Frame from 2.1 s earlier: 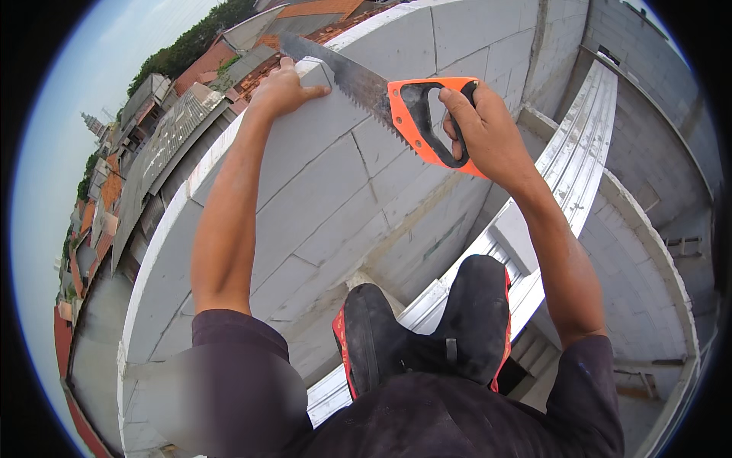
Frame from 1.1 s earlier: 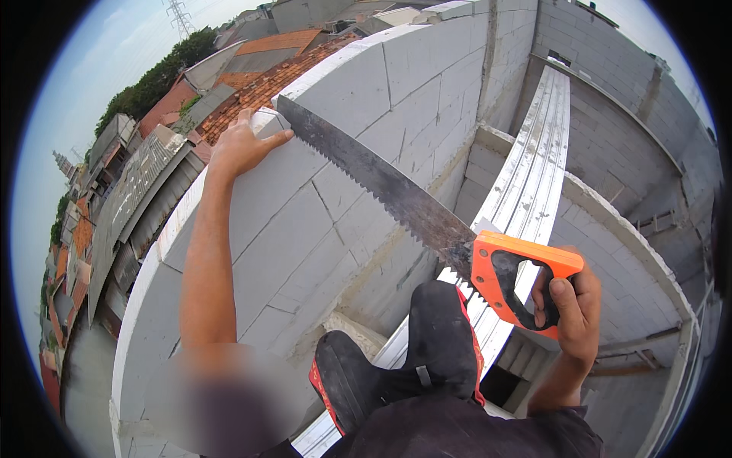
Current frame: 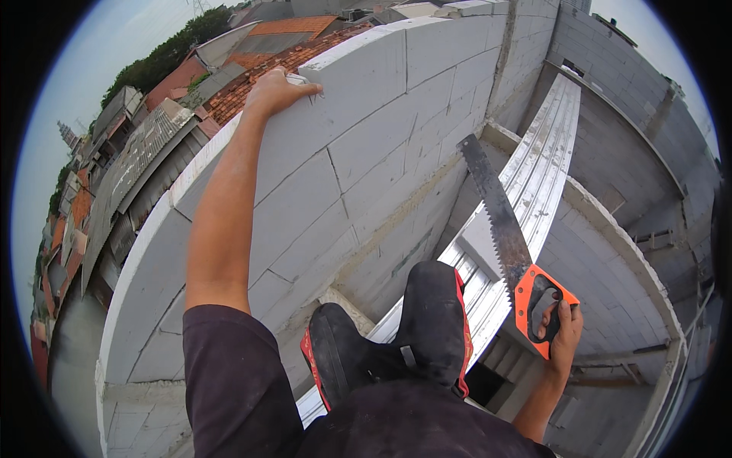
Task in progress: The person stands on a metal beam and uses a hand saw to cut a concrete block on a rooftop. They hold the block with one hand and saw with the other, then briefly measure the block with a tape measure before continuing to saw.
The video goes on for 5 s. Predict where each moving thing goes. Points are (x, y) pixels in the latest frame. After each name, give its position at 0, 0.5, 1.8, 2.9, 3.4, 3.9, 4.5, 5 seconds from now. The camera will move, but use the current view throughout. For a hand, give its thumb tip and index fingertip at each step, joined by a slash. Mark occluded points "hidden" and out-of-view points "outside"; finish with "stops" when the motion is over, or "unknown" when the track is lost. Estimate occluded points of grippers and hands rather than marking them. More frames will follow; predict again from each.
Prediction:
hand saw with orange handle: (515, 258) (512, 254) (501, 256) (515, 248) (529, 222) (504, 168) (350, 83) (336, 65)
left hand: (317, 90)/(281, 78) (307, 88)/(284, 85) (306, 83)/(291, 88) (290, 74)/(267, 82) unknown
right hand: (567, 297)/(555, 294) (561, 288)/(549, 287) (546, 284)/(536, 284) (564, 286)/(553, 282) (569, 258)/(561, 256) (548, 224)/(540, 220) (396, 132)/(405, 107) (382, 77)/(389, 79)

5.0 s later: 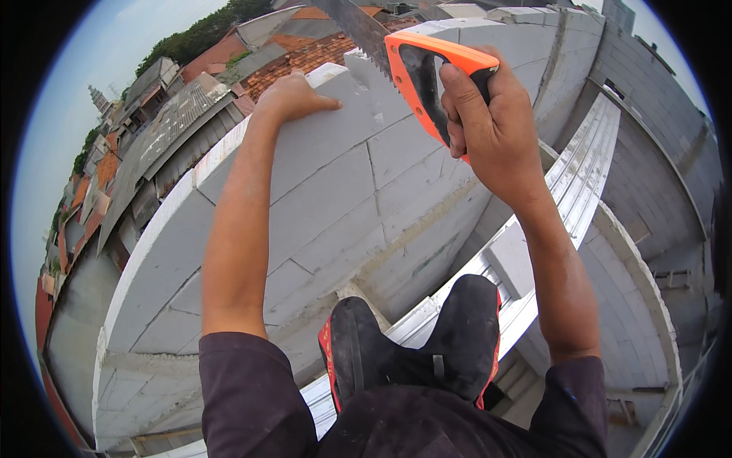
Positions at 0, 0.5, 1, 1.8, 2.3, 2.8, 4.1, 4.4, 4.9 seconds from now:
hand saw with orange handle: (391, 55) (380, 5) (388, 45) (396, 54) (362, 26) (362, 13) (382, 62) outside (369, 31)
right hand: (439, 74)/(445, 78) (403, 24)/(411, 34) (407, 54)/(420, 67) (402, 46)/(414, 76) (383, 20)/(378, 39) (375, 18)/(373, 15) (392, 34)/(404, 48) (389, 16)/(401, 13) (393, 35)/(401, 19)

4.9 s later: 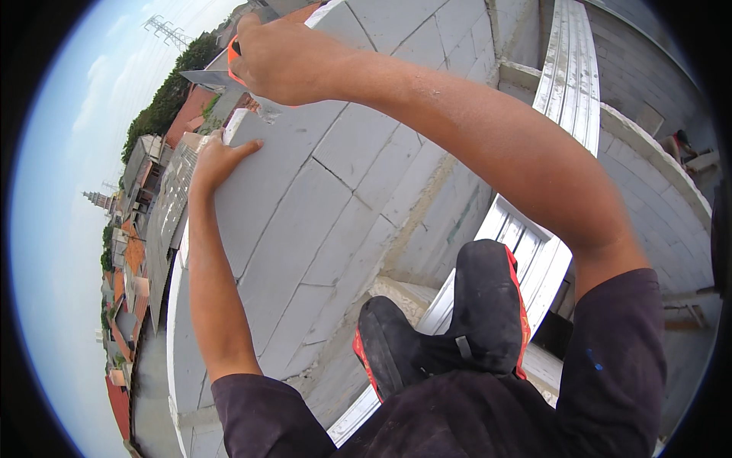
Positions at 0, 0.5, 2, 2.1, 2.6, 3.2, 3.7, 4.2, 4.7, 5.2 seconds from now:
hand saw with orange handle: (230, 76) (246, 106) (205, 76) (219, 85) (256, 109) (219, 73) (262, 108) (258, 103) (199, 80) (228, 97)
right hand: (250, 64)/(253, 42) (260, 97)/(275, 90) (224, 80)/(230, 69) (243, 83)/(264, 58) (273, 89)/(292, 68) (244, 53)/(270, 37) (273, 79)/(299, 64) (265, 71)/(294, 60) (219, 69)/(249, 48) (247, 84)/(273, 62)

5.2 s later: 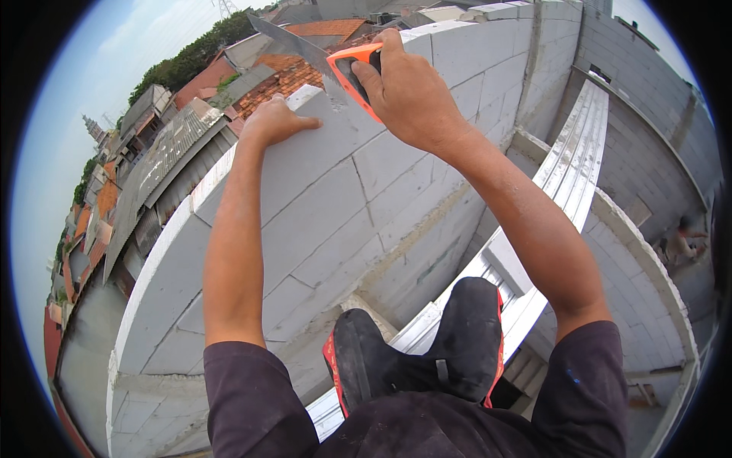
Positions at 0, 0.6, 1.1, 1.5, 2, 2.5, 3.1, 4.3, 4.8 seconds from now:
hand saw with orange handle: (333, 66) (340, 78) (331, 56) (335, 56) (347, 93) (354, 75) (352, 90) (465, 129) (476, 191)
left hand: (317, 127)/(277, 109) (315, 128)/(277, 108) (317, 128)/(280, 108) (317, 128)/(278, 108) (317, 126)/(277, 109) (317, 123)/(279, 107) (310, 126)/(273, 100) (313, 108)/(278, 88) (325, 124)/(309, 104)
right hand: (359, 65)/(382, 59) (366, 72)/(387, 68) (368, 53)/(388, 50) (366, 46)/(388, 47) (375, 68)/(392, 77) (378, 71)/(395, 74) (377, 66)/(389, 73) (490, 179)/(482, 176) (471, 232)/(472, 234)

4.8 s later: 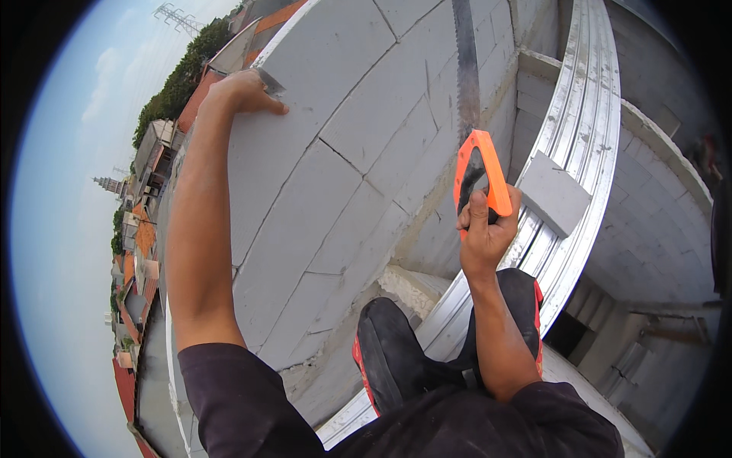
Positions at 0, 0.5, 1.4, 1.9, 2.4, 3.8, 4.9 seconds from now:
hand saw with orange handle: (474, 135) (434, 114) (209, 52) (213, 31) (219, 39) (242, 70) (233, 47)
left hand: (281, 111)/(260, 97) (266, 128)/(225, 111) (271, 141)/(240, 137) (273, 144)/(243, 139) (275, 143)/(246, 138) (275, 141)/(244, 136) (271, 144)/(239, 139)
right hand: (479, 191)/(483, 190) (458, 207)/(468, 175) (218, 40)/(247, 47) (222, 21)/(244, 33) (228, 33)/(248, 41) (255, 57)/(277, 68) (247, 38)/(269, 54)

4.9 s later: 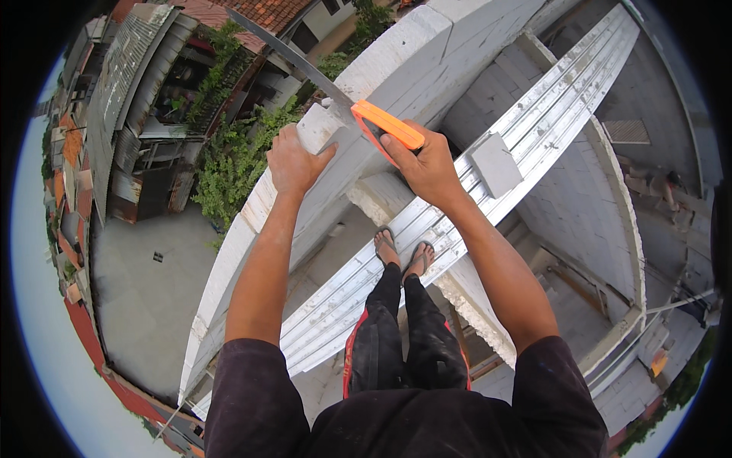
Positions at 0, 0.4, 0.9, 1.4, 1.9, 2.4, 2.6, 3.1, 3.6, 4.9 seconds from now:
hand saw with orange handle: (351, 108) (363, 111) (374, 129) (363, 129) (365, 139) (367, 139) (376, 137) (369, 133) (357, 127) (376, 142)
right hand: (387, 141)/(387, 140) (396, 151)/(397, 146) (400, 172)/(409, 172) (386, 169)/(400, 172) (395, 179)/(406, 181) (397, 177)/(402, 176) (400, 178)/(406, 177) (394, 167)/(402, 169) (385, 169)/(397, 168) (403, 172)/(406, 175)

